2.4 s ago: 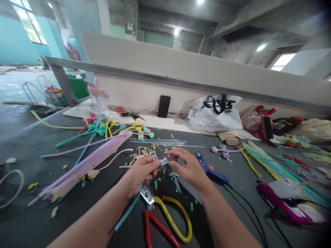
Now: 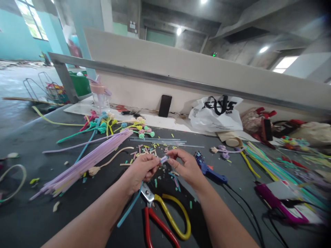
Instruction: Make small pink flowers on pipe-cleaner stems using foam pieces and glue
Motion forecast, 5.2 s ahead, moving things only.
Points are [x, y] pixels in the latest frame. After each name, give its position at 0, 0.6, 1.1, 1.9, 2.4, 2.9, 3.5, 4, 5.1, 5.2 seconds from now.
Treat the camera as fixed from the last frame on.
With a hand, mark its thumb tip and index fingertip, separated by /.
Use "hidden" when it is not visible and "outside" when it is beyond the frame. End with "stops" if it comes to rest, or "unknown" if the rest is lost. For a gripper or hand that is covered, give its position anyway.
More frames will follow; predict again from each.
blue pipe-cleaner stem with pink foam petals: [140, 192] [132, 182] [73, 208] [105, 195] [146, 191] [129, 186] [141, 178] [146, 176] [147, 181] [148, 181]
scissors with red and yellow handles: [154, 204] [154, 204] [140, 207] [112, 189] [98, 180] stops
left hand: [162, 158]/[159, 166] [144, 143]/[143, 148] [97, 133]/[94, 141] [127, 132]/[127, 136] [166, 156]/[165, 163] [148, 152]/[145, 157] [151, 147]/[149, 155] [155, 150]/[153, 158] [159, 158]/[157, 162] [159, 158]/[157, 162]
right hand: [168, 159]/[167, 155] [157, 193]/[160, 191] [149, 231]/[142, 202] unknown

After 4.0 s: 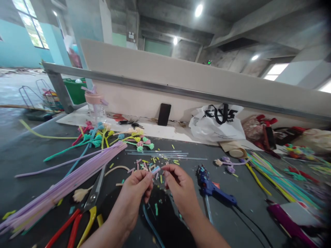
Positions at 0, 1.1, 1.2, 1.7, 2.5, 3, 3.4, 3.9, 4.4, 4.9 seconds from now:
blue pipe-cleaner stem with pink foam petals: [144, 208] [146, 214] [146, 215] [148, 210] [133, 195] [145, 205] [148, 209] [149, 209] [148, 210] [147, 212]
left hand: [155, 172]/[152, 182] [159, 182]/[157, 186] [159, 182]/[156, 185] [158, 177]/[162, 187] [145, 170]/[139, 177] [157, 182]/[152, 188] [161, 187]/[156, 191] [161, 185]/[156, 191] [161, 187]/[158, 192] [162, 189]/[158, 194]
right hand: [166, 172]/[162, 170] [163, 174]/[161, 171] [162, 174]/[161, 171] [166, 173]/[165, 172] [172, 168]/[168, 161] [159, 178]/[156, 176] [161, 179]/[158, 180] [169, 167]/[169, 166] [162, 177]/[164, 177] [161, 178]/[162, 180]

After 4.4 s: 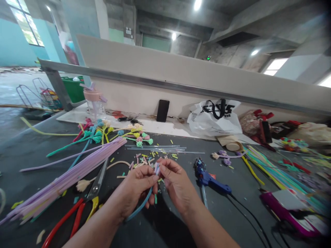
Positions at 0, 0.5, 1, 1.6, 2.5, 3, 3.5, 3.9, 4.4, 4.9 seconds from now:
blue pipe-cleaner stem with pink foam petals: [148, 196] [147, 198] [146, 197] [148, 200] [150, 201] [139, 212] [143, 205] [143, 202] stops
blue hot glue gun: [208, 179] [208, 179] [208, 179] [208, 179] [208, 179] [208, 179] [222, 171] [202, 208] [197, 209] [197, 212]
left hand: [160, 176]/[157, 181] [160, 178]/[157, 182] [159, 179]/[158, 182] [163, 176]/[157, 182] [163, 182]/[160, 188] [154, 182]/[155, 186] [160, 179]/[157, 183] [158, 175]/[157, 181] stops
right hand: [160, 167]/[162, 167] [159, 168]/[161, 170] [159, 170]/[161, 169] [159, 170]/[161, 167] [182, 153]/[179, 148] [219, 184]/[212, 171] [209, 182]/[205, 175] [180, 213]/[178, 201] [177, 212]/[180, 208] [179, 214]/[179, 201]

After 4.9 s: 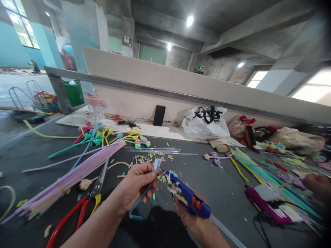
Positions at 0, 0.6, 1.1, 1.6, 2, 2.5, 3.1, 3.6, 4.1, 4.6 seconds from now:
blue pipe-cleaner stem with pink foam petals: [144, 193] [144, 193] [144, 194] [143, 193] [137, 200] [148, 201] [145, 208] [148, 207] [154, 218] [145, 223]
blue hot glue gun: [188, 194] [190, 195] [192, 193] [194, 192] [191, 175] [195, 179] stops
left hand: [158, 171]/[155, 176] [158, 172]/[154, 177] [160, 173]/[155, 178] [158, 171]/[154, 176] [157, 171]/[155, 174] [166, 180]/[161, 185] [164, 187]/[163, 190] [165, 186]/[163, 189] [164, 180]/[159, 188] [149, 190]/[145, 193]

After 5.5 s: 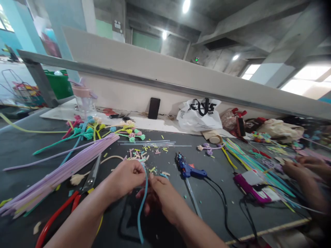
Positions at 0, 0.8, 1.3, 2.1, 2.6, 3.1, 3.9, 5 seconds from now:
blue pipe-cleaner stem with pink foam petals: [143, 200] [140, 187] [122, 188] [152, 190] [146, 200] [150, 198] [134, 187] [135, 193]
left hand: [146, 177]/[144, 181] [149, 161]/[147, 169] [142, 153]/[139, 159] [153, 166]/[152, 173] [144, 169]/[142, 174] [136, 166]/[135, 172] [149, 156]/[144, 163] [148, 161]/[147, 167]
right hand: [148, 173]/[142, 188] [141, 165]/[137, 179] unknown

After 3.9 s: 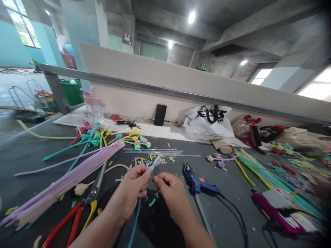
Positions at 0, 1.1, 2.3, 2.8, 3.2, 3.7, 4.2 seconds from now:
blue pipe-cleaner stem with pink foam petals: [139, 205] [139, 211] [138, 213] [142, 205] [145, 199] [146, 209] [138, 205]
right hand: [155, 177]/[156, 186] [164, 172]/[163, 162] [163, 174]/[161, 165] [166, 171]/[161, 173] [145, 187]/[149, 187] [146, 188]/[141, 195] [138, 230]/[144, 234]

